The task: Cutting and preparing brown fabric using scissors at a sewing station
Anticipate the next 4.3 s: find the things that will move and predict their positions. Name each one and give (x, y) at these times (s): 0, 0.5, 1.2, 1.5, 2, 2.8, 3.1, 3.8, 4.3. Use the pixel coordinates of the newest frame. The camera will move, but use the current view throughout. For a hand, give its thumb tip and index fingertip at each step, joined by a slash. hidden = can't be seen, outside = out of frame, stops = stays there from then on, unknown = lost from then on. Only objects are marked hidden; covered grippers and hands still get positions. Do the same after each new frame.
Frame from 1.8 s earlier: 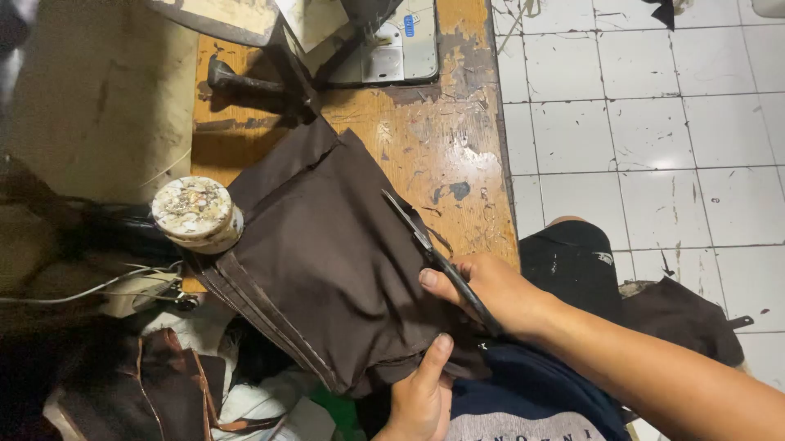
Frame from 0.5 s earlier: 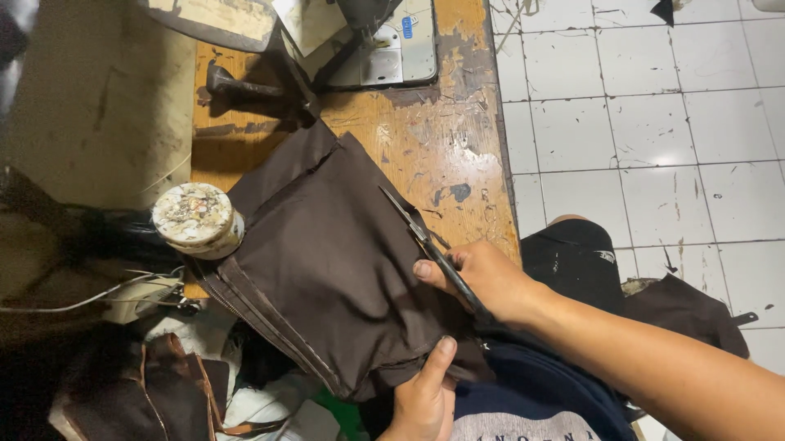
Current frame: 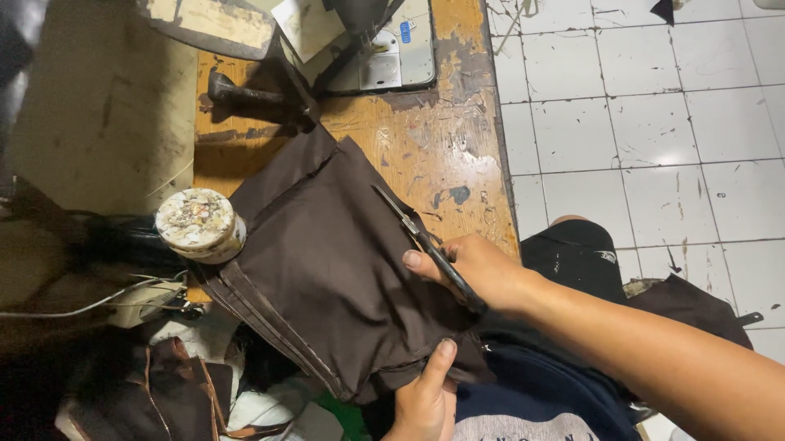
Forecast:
black metal scissors: (430, 249) (425, 243) (415, 236) (417, 236) (406, 227) (399, 215) (394, 210) (387, 203) (382, 197)
right hand: (406, 259)/(458, 273) (400, 256)/(452, 271) (387, 244)/(429, 271) (391, 246)/(444, 260) (380, 236)/(425, 252) (370, 222)/(416, 251) (364, 214)/(395, 244) (357, 213)/(408, 231) (352, 205)/(411, 218)

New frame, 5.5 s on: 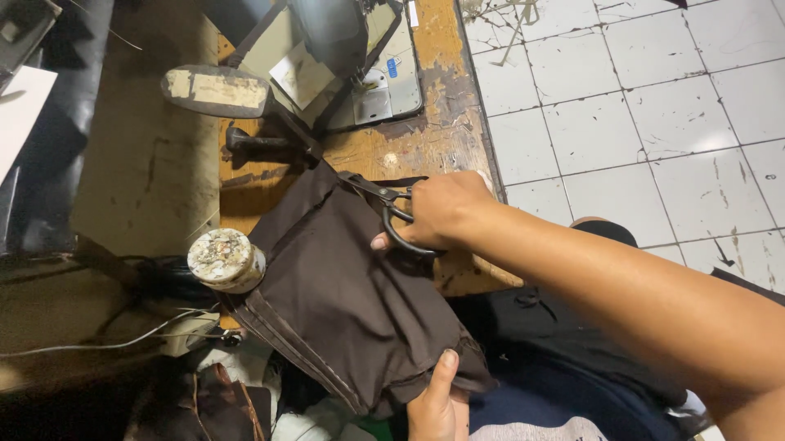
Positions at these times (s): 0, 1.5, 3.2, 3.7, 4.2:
black metal scissors: (392, 205) (410, 161) (429, 125) stops
left hand: (447, 355)/(417, 328) (451, 355)/(418, 327) (433, 349)/(441, 349) (464, 348)/(465, 331) (400, 392)/(390, 366)
right hand: (367, 246)/(429, 221) (408, 176)/(446, 178) (412, 216)/(418, 214) (470, 345)/(469, 345) (475, 337)/(485, 341)

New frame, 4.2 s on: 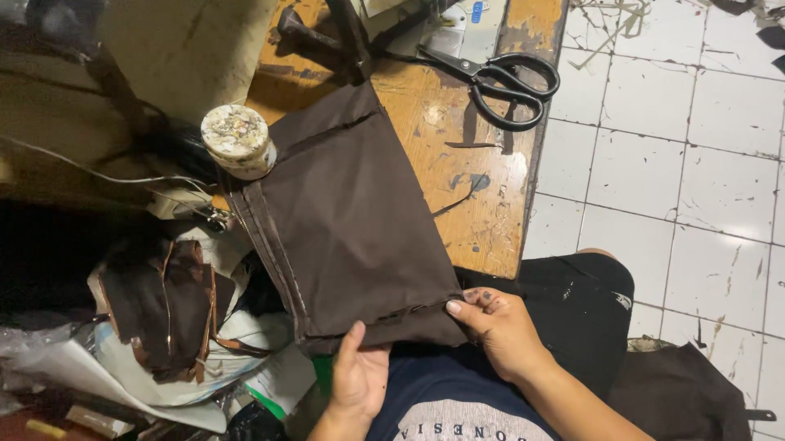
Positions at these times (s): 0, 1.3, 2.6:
stained white jar: (238, 141) (238, 141) outside
left hand: (360, 323)/(358, 299) (288, 334)/(319, 309) (318, 309)/(318, 293)
right hand: (450, 302)/(457, 310) (476, 302)/(486, 307) (527, 3)/outside

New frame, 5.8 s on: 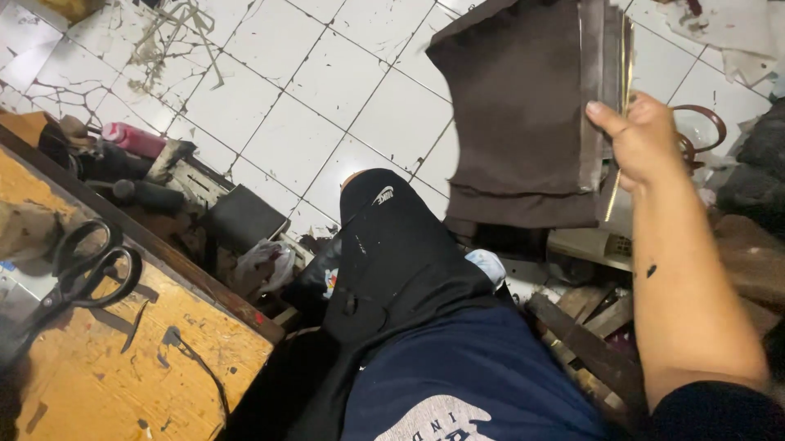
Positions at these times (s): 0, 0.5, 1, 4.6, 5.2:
flat brown fabric pouch: (530, 116) (516, 185) (282, 373) stops
long thin brown fabric strip: (206, 367) (206, 367) (206, 367) (206, 367) (189, 360)
right hand: (589, 107)/(640, 94) (547, 209)/(559, 207) (565, 196)/(568, 203) (328, 214)/(353, 220) (177, 399)/(112, 366)

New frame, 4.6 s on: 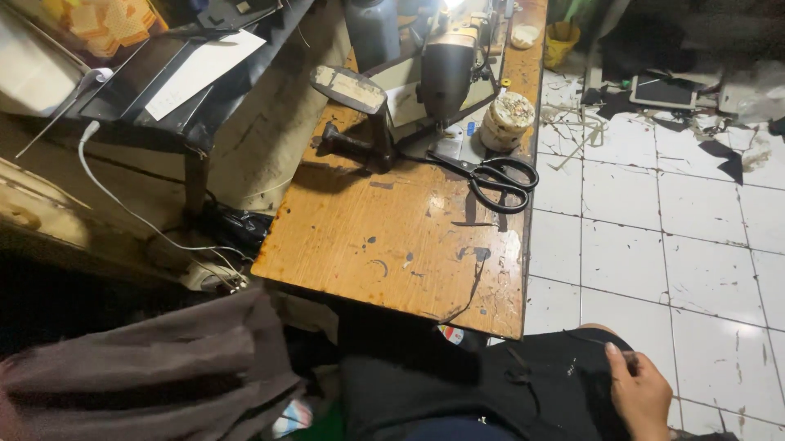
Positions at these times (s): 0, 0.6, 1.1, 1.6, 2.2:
brown pouch with orange zipper: hidden (266, 366) (288, 348) (313, 344) (381, 371)
right hand: (613, 346)/(612, 368) (474, 304)/(484, 252) (497, 309)/(497, 312) (444, 359)/(440, 340) (441, 399)/(418, 362)

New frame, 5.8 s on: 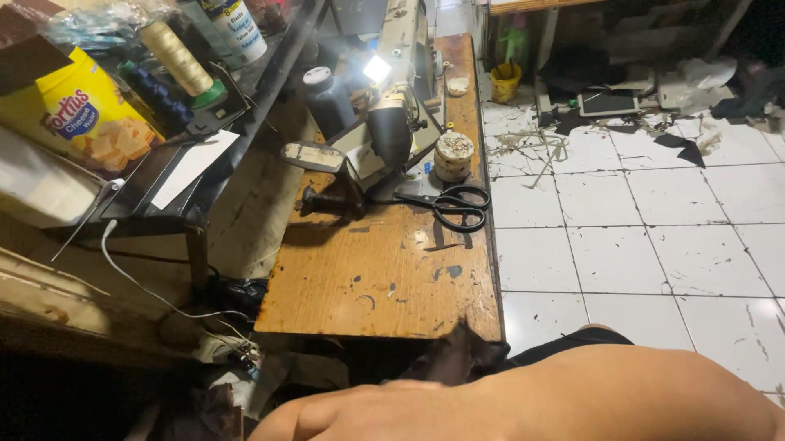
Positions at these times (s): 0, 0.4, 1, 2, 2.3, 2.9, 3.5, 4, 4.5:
brown pouch with orange zipper: (454, 361) (309, 374) (380, 373) (387, 353) (361, 356) (385, 374) (390, 371) (396, 379) (394, 379)
left hand: (400, 414)/(442, 393) (313, 373)/(313, 364) (333, 357)/(333, 355) (362, 362)/(362, 351) (329, 400)/(325, 392) (369, 357)/(368, 351) (388, 346)/(385, 335) (397, 339)/(388, 334) (399, 346)/(389, 334)
right hand: outside (363, 420)/(320, 408) (394, 312)/(377, 266) (391, 352)/(385, 324) (375, 380)/(365, 374) (407, 339)/(400, 335) (400, 335)/(385, 319) (421, 325)/(416, 318) (438, 324)/(430, 326)

